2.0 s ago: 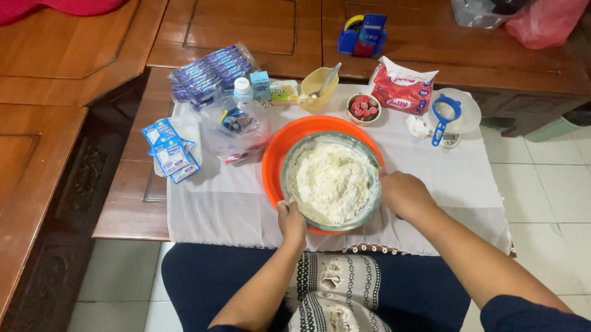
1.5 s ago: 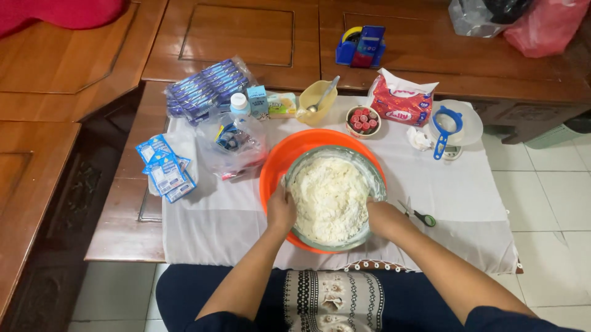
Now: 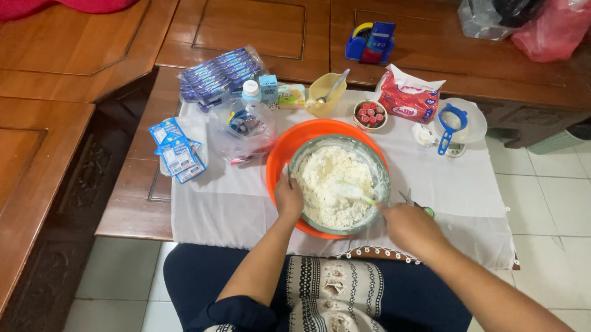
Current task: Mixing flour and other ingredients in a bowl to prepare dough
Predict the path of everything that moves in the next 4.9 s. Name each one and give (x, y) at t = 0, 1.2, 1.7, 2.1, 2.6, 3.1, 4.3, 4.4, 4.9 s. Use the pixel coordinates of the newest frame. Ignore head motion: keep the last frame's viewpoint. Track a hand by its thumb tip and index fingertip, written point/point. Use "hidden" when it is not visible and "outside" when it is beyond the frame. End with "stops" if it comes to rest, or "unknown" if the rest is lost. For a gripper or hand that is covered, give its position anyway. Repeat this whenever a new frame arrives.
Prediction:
metal mixing bowl with dough: (338, 184) (337, 182) (335, 183) (335, 183) (334, 184) (337, 177) (331, 173) (332, 174) (335, 180)
green spatula: (362, 196) hidden (357, 192) (341, 198) hidden hidden (365, 171) (370, 163) (362, 170)
left hand: (296, 177)/(290, 168) (296, 180)/(289, 170) (290, 176)/(284, 171) (290, 176)/(289, 174) (292, 171)/(288, 165) (295, 169)/(291, 162) (292, 185)/(293, 191) (303, 192)/(299, 196) (293, 178)/(286, 166)
right hand: (393, 218)/(384, 218) (366, 195)/(365, 188) (374, 227)/(370, 207) (354, 217)/(350, 205) (376, 189)/(374, 188) (363, 196)/(364, 189) (384, 188)/(378, 183) (383, 188)/(379, 183) (357, 185)/(361, 188)

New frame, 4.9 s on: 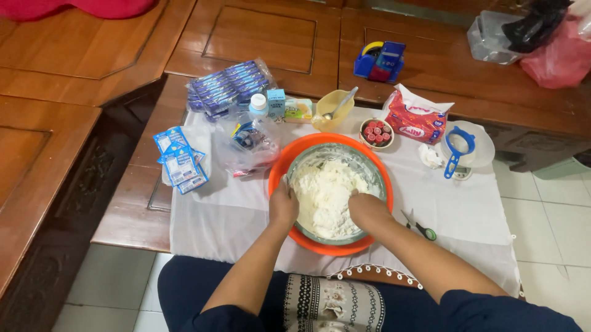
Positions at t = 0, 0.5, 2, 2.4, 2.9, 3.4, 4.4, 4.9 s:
green spatula: (364, 185) (355, 193) (335, 191) (351, 206) (367, 173) (356, 187) (337, 213) (370, 178)
left hand: (292, 189)/(286, 177) (286, 181)/(282, 175) (292, 184)/(287, 177) (289, 177)/(287, 175) (293, 200)/(284, 201) (291, 187)/(284, 173) (289, 183)/(288, 181) (290, 191)/(278, 189)
right hand: (357, 199)/(361, 202) (380, 218)/(367, 201) (356, 203)/(343, 191) (373, 231)/(360, 218) (390, 193)/(384, 186) (358, 201)/(359, 199) (352, 233)/(345, 219) (387, 203)/(381, 193)

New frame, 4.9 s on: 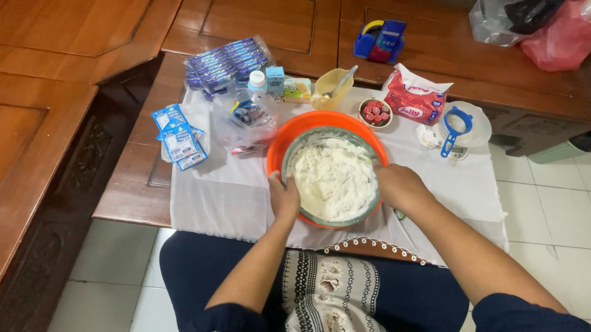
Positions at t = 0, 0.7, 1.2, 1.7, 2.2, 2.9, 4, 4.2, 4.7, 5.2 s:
metal mixing bowl with dough: (332, 176) (332, 177) (329, 164) stops
green spatula: (369, 160) (351, 171) (372, 158) (366, 164) (360, 171) (355, 150) (354, 149) (354, 156) (351, 174) (348, 193)
left hand: (290, 173)/(278, 172) (290, 168)/(287, 161) (304, 191)/(288, 186) (290, 161)/(285, 151) (286, 159)/(278, 149) (291, 165)/(274, 157) (289, 160)/(284, 154) (290, 160)/(284, 155) (292, 163)/(286, 150) (287, 158)/(283, 155)
right hand: (385, 185)/(379, 175) (369, 188)/(361, 178) (389, 175)/(382, 167) (360, 165)/(357, 159) (386, 186)/(370, 172) (381, 163)/(371, 156) (369, 156)/(370, 156) (369, 160)/(371, 159) (357, 180)/(356, 169) (369, 208)/(360, 200)

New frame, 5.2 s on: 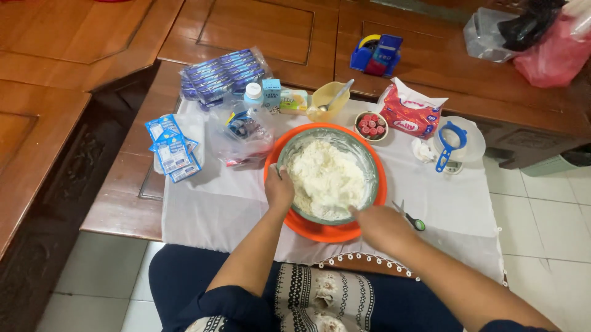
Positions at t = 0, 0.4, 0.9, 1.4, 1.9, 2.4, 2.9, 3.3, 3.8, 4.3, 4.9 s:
metal mixing bowl with dough: (328, 176) (328, 178) (326, 177) (332, 183) (336, 185) (328, 197) (322, 206) (335, 179) (328, 177) stops
green spatula: (345, 206) (347, 191) (351, 179) (355, 168) (344, 162) (344, 201) (352, 210) (359, 178) (371, 186) stops
left hand: (284, 169)/(280, 166) (294, 200)/(290, 199) (284, 180)/(277, 175) (300, 202)/(288, 201) (292, 176)/(291, 176) (287, 178)/(282, 170) (286, 187)/(278, 184) (294, 167)/(285, 164) (231, 171)/(227, 169) (221, 191)/(209, 181) (314, 106)/(305, 91)
right hand: (367, 222)/(358, 214) (374, 206)/(361, 199) (359, 184)/(353, 172) (366, 178)/(362, 173) (366, 190)/(363, 180) (364, 214)/(357, 205) (370, 221)/(365, 221) (374, 187)/(371, 185) (448, 191)/(444, 192) (429, 224)/(439, 215) (390, 176)/(399, 157)

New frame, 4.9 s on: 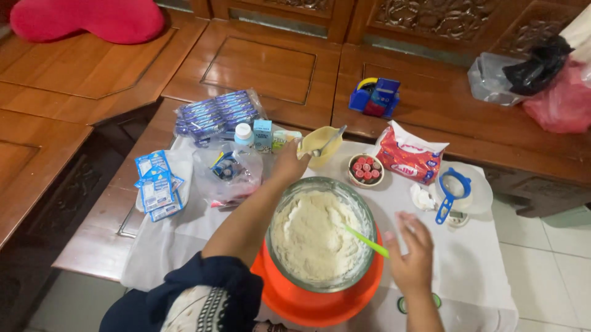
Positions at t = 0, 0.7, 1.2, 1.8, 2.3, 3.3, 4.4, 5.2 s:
yellow plastic cup: (320, 147) (332, 150) (325, 288) (316, 281) (281, 253) (301, 269) (288, 261) (263, 240)
metal spoon: (330, 141) (342, 145) (339, 268) (343, 273) (365, 265) (320, 266) (315, 253) (348, 232)
left hand: (309, 154)/(300, 139) (313, 152)/(313, 156) (302, 319)/(295, 301) (298, 311)/(283, 305) (273, 281)/(259, 281) (287, 298)/(275, 292) (278, 290)/(265, 287) (256, 267)/(244, 270)
right hand: (387, 236)/(396, 215) (375, 237)/(381, 212) (364, 269)/(377, 250) (364, 285)/(357, 277) (398, 281)/(396, 272) (344, 264)/(337, 258) (331, 262)/(325, 254) (365, 250)/(357, 238)

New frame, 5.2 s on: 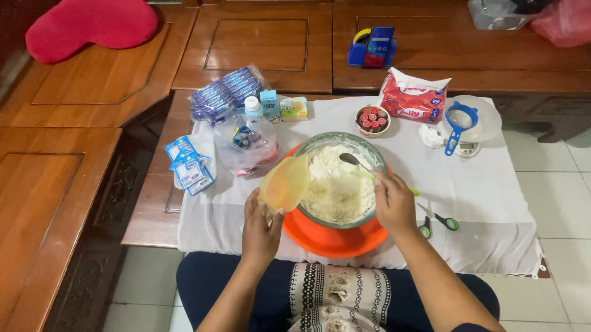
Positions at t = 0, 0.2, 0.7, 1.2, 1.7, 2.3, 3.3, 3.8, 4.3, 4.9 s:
green spatula: (413, 191) (413, 191) (413, 191) (383, 173) (368, 174) (372, 181) (351, 201) (374, 176) (349, 188) (353, 187)
yellow plastic cup: (285, 184) (295, 178) (332, 102) (333, 96) (330, 103) stops
metal spoon: (361, 167) (360, 165) (345, 100) (339, 90) stops
left hand: (284, 210)/(274, 215) (290, 202)/(282, 199) (313, 112)/(314, 114) (319, 103)/(319, 106) (302, 155)/(292, 146) (297, 174)/(295, 169) (296, 172)/(296, 171) (302, 202)/(299, 208) (296, 183)/(290, 174) (300, 186)/(295, 176)
right hand: (379, 180)/(370, 171) (383, 181)/(377, 173) (378, 177)/(384, 153) (403, 193)/(405, 184) (385, 187)/(383, 178) (388, 192)/(393, 201) (365, 215)/(363, 207) (387, 192)/(387, 184) (370, 207)/(359, 195) (370, 202)/(360, 190)

